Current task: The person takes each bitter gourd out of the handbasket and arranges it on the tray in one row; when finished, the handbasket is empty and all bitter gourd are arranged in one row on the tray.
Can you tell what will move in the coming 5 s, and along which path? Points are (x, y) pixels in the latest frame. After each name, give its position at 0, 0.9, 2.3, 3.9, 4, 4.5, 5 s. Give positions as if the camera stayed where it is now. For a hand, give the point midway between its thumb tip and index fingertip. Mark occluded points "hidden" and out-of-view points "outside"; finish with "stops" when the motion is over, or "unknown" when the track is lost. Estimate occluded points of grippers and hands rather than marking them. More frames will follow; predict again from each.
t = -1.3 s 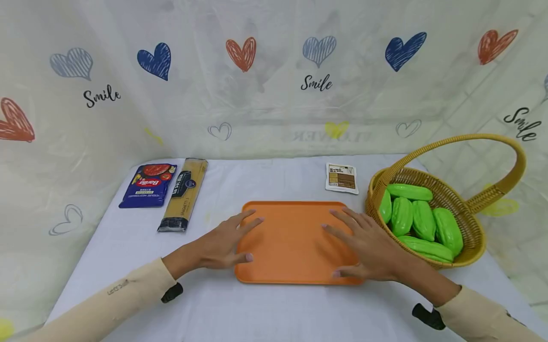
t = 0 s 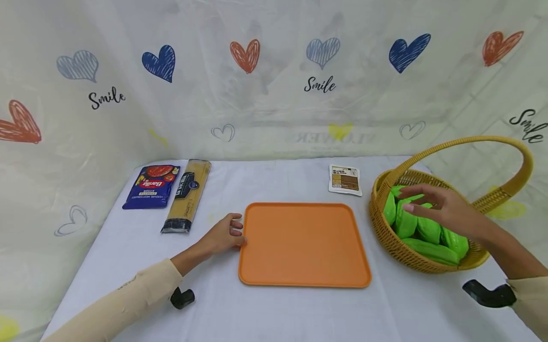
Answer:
green bitter gourd: (390, 208) (390, 208) (390, 208) hidden (393, 209) (399, 198) (407, 197)
right hand: (411, 201) (404, 187) (389, 200) unknown

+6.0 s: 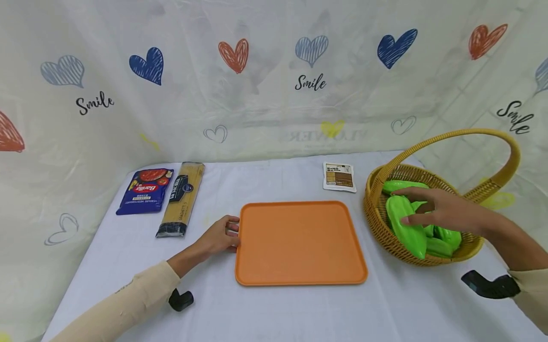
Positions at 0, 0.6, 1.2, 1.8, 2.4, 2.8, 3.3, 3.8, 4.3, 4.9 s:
green bitter gourd: (406, 226) (382, 243) (346, 238) (324, 237) (306, 233) (295, 230) (284, 228) (273, 225) (263, 223) (256, 222)
right hand: (405, 207) (378, 224) (346, 221) (326, 221) (308, 217) (298, 215) (289, 211) (276, 209) (266, 207) (258, 207)

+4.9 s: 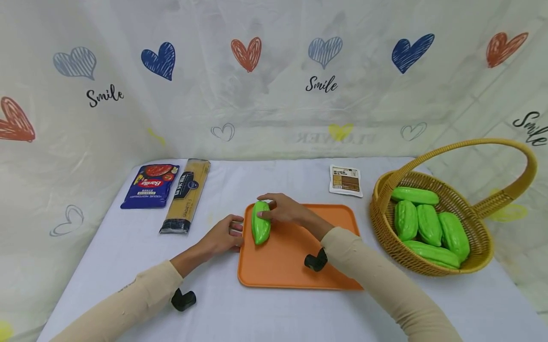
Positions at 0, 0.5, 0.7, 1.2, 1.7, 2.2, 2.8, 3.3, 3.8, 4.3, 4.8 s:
right hand: (264, 207) (263, 208) (263, 207) (271, 202) (284, 208) (313, 212) (372, 225) (414, 216) (422, 196) (414, 196) (406, 196)

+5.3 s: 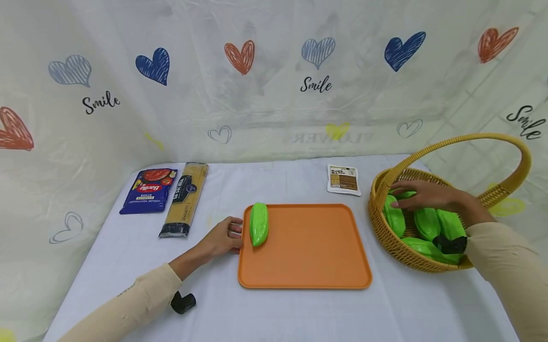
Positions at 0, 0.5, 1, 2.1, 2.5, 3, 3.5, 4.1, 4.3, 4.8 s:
green bitter gourd: (395, 217) (396, 217) (394, 217) (400, 212) (405, 210) (411, 211) (418, 222) (408, 238) (399, 243) (376, 249)
right hand: (400, 197) (395, 200) (391, 203) (400, 195) (404, 194) (413, 195) (418, 203) (404, 218) (397, 223) (375, 229)

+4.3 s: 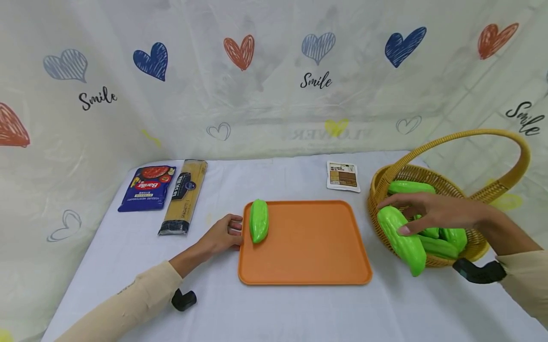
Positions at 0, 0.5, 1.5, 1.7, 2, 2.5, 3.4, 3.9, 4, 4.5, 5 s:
green bitter gourd: (402, 239) (379, 246) (336, 236) (331, 235) (327, 233) (317, 231) (299, 229) (292, 228) (290, 227) (282, 224) (276, 222)
right hand: (397, 219) (376, 226) (336, 219) (333, 218) (328, 216) (319, 214) (302, 213) (295, 212) (293, 211) (285, 208) (282, 206)

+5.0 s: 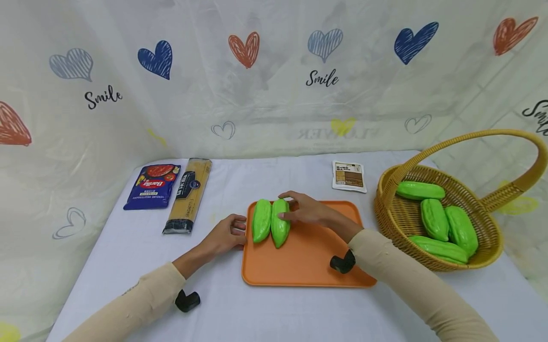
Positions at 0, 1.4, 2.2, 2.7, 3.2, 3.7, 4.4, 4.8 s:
right hand: (286, 206) (288, 203) (322, 210) (362, 218) (401, 221) (429, 204) (435, 190) (428, 191)

